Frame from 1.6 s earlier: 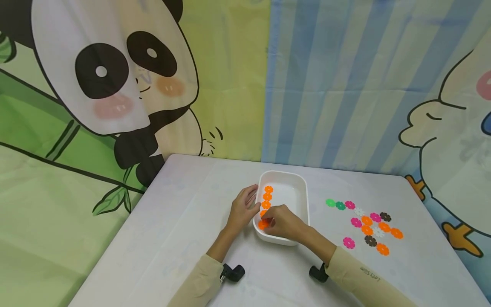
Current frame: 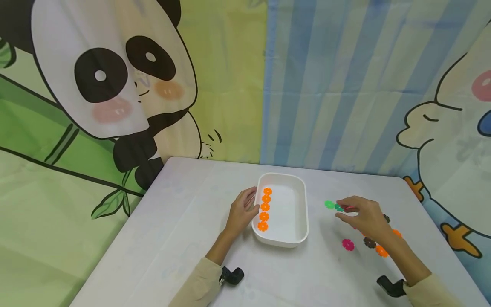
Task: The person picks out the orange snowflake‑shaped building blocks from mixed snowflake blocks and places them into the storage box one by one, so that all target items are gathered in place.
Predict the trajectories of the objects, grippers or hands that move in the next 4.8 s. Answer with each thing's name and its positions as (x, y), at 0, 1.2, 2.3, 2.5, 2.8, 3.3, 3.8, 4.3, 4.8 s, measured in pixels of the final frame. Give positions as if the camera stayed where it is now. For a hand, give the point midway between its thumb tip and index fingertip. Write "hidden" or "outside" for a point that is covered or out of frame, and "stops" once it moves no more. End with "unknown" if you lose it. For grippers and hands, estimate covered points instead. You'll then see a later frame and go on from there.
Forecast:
orange snowflake block: (397, 234) (396, 235) (396, 235) (393, 231) (373, 211) (333, 182) (301, 171) (276, 170) (272, 178)
right hand: (335, 212) (397, 238) (395, 237) (392, 233) (374, 212) (332, 183) (301, 171) (276, 170) (270, 179)

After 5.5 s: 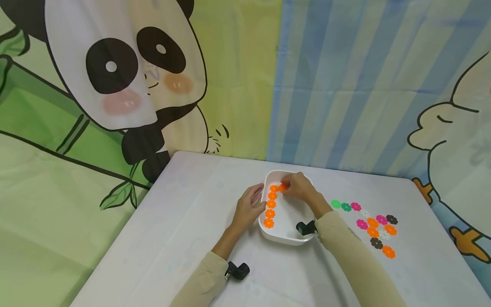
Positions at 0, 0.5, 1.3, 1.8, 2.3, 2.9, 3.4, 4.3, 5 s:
right hand: (281, 188) (281, 189) (279, 184) (299, 168) (354, 187) (386, 221) (390, 230) (391, 233) (392, 234)

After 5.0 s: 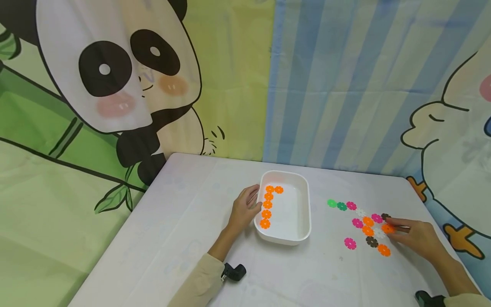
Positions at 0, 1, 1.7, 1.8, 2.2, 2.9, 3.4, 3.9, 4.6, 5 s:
orange snowflake block: (387, 229) (336, 193) (294, 189) (290, 191) (280, 194) (277, 196) stops
right hand: (387, 233) (335, 194) (293, 190) (288, 191) (278, 195) (275, 196) (275, 197) (282, 189) (350, 206) (366, 220)

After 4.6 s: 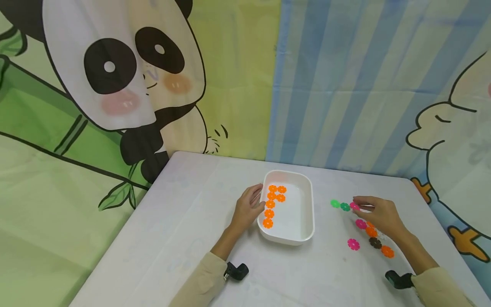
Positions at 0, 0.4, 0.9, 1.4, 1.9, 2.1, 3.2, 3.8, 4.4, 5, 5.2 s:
orange snowflake block: (371, 224) (371, 224) (371, 222) (371, 219) (354, 204) (342, 200) (286, 199) (280, 205) stops
right hand: (354, 207) (370, 221) (371, 223) (369, 220) (352, 205) (341, 201) (281, 200) (276, 205) (275, 206) (292, 192) (315, 191)

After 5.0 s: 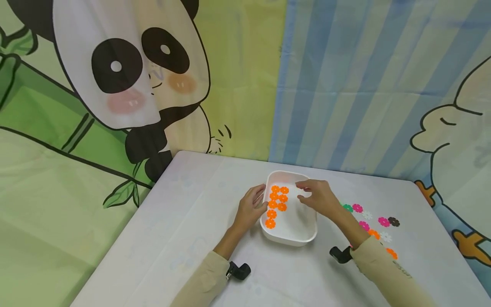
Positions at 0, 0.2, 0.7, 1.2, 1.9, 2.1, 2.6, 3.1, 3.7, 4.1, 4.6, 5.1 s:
orange snowflake block: (374, 234) (374, 234) (374, 234) (374, 234) (374, 233) (374, 233) (373, 232) (365, 223) (335, 205) (311, 201) (289, 203) (281, 209)
right hand: (295, 193) (318, 192) (371, 221) (375, 238) (374, 235) (373, 233) (371, 237) (366, 225) (336, 207) (311, 203) (288, 204) (279, 210)

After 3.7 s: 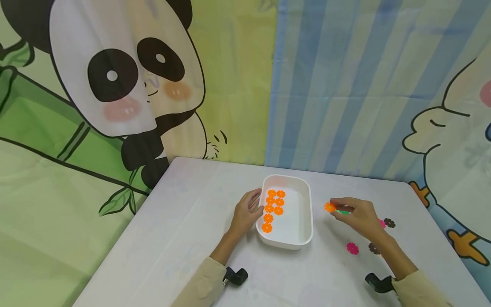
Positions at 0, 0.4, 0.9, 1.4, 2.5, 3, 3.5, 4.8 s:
orange snowflake block: (330, 207) (306, 204) (284, 206) (277, 212) (275, 216) (274, 216) (277, 218) (278, 219)
right hand: (331, 209) (306, 206) (283, 207) (275, 213) (271, 218) (269, 218) (273, 220) (324, 211)

